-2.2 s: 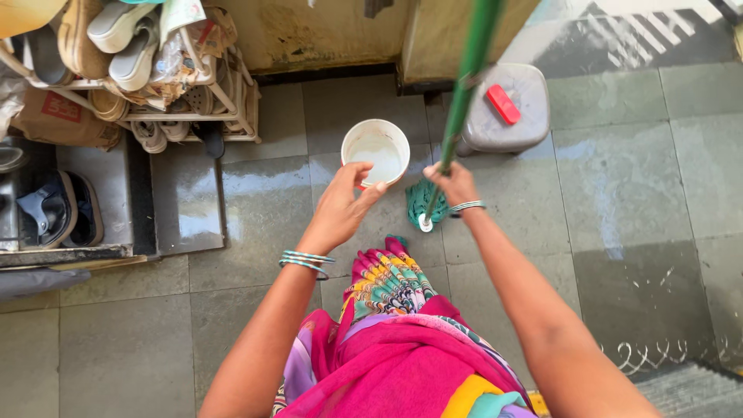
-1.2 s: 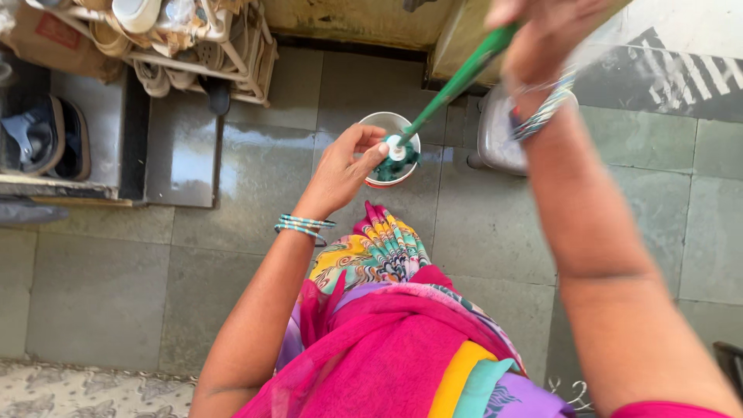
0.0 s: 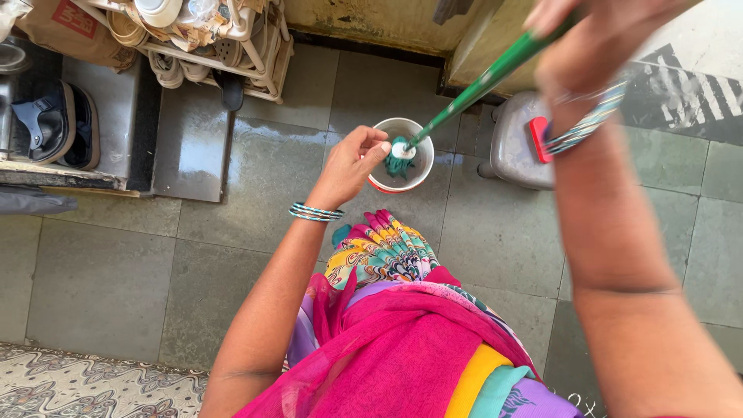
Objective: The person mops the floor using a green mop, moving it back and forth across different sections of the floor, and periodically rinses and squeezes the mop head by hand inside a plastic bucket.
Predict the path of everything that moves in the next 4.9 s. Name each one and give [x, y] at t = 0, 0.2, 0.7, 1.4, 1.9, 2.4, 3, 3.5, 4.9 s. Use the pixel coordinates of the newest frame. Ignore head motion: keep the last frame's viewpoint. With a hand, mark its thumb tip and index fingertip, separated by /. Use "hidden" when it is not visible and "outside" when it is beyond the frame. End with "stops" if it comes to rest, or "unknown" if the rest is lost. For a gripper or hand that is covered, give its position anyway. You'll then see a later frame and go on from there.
green-handled mop with teal strings: [460, 104] [440, 115] [467, 110] [445, 114] [477, 109] [470, 116] [464, 123] [497, 125] [351, 197]
left hand: [386, 147]/[382, 138] [395, 148]/[390, 139] [417, 140]/[410, 134] [420, 146]/[415, 137] [419, 154]/[416, 144] [422, 138]/[424, 130] [403, 161]/[402, 151] [410, 156]/[411, 147] [345, 206]/[342, 206]
right hand: outside [446, 77]/[452, 89] [519, 38]/[521, 54] [461, 81]/[463, 93] [538, 37]/[543, 53] unknown

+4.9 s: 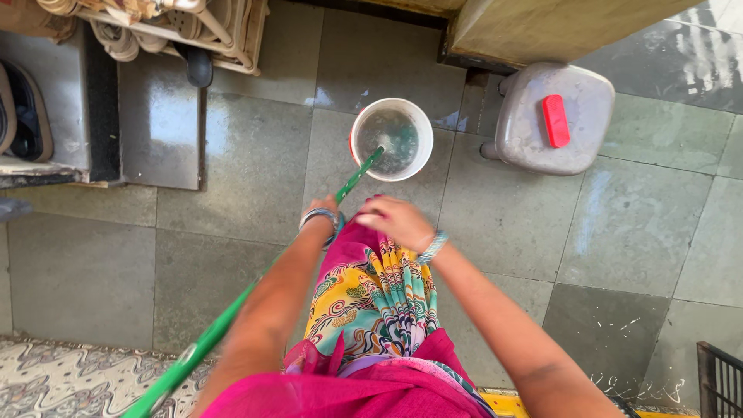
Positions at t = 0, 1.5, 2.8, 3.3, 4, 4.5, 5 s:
green-handled mop with teal strings: [340, 195] [365, 218] [381, 209] [391, 206] [405, 222] [410, 227] [423, 203]
left hand: [333, 206]/[330, 205] [376, 218]/[373, 227] [358, 160]/[383, 182] [386, 140]/[423, 144] [400, 167]/[428, 160] [434, 190]/[383, 154] [437, 196]/[394, 147]
right hand: [362, 224]/[362, 218] [417, 246]/[418, 242] [364, 237]/[359, 235] [365, 286]/[365, 281] [436, 141]/[397, 136] [418, 140]/[410, 134] [417, 148]/[421, 143]

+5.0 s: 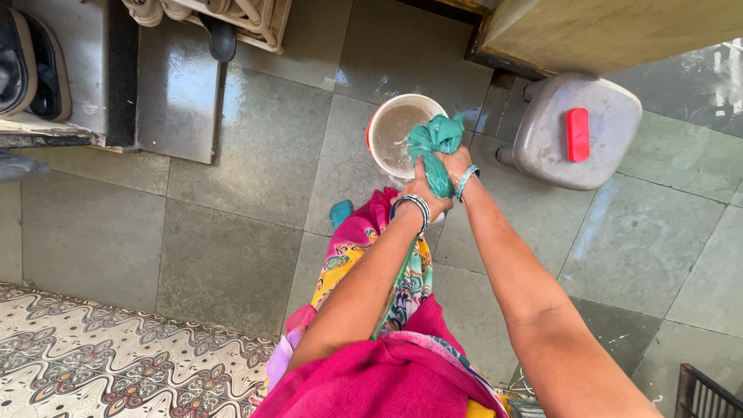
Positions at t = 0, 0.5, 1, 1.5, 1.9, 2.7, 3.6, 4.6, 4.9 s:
green-handled mop with teal strings: [433, 209] [442, 188] [447, 191] [432, 228] [431, 232] [445, 220] [429, 222] [460, 247] [462, 250]
left hand: [450, 207]/[412, 153] [452, 209]/[422, 156] [456, 216]/[420, 157] [453, 163]/[466, 160] [439, 166]/[449, 156] [491, 173]/[441, 109] [466, 166]/[470, 156] [516, 190]/[501, 157] [530, 212]/[483, 146]
right hand: [433, 152]/[437, 146] [431, 148]/[439, 140] [436, 150]/[443, 136] [474, 127]/[470, 133] [490, 152]/[470, 134] [464, 100]/[464, 99] [503, 128]/[476, 130] [556, 124]/[552, 118] [498, 127]/[503, 127]

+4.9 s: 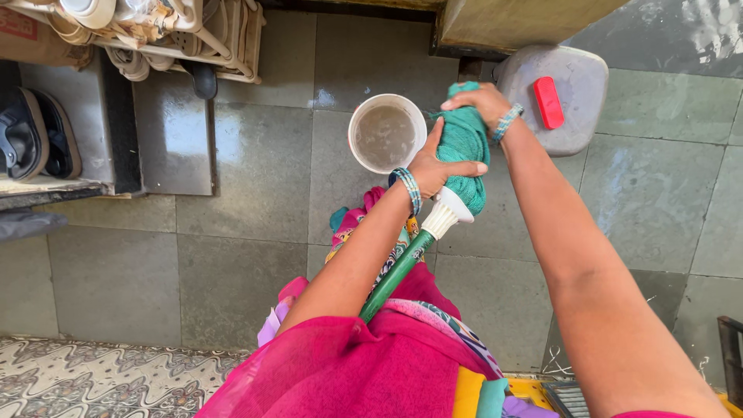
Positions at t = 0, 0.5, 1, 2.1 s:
green-handled mop with teal strings: [438, 222] [425, 215] [420, 219] [397, 199]
left hand: [480, 169]/[436, 121] [447, 175]/[406, 130] [437, 178]/[395, 136] [408, 153]/[380, 121]
right hand: [450, 103]/[455, 103] [412, 121]/[420, 106] [401, 133]/[404, 117] [386, 102]/[391, 93]

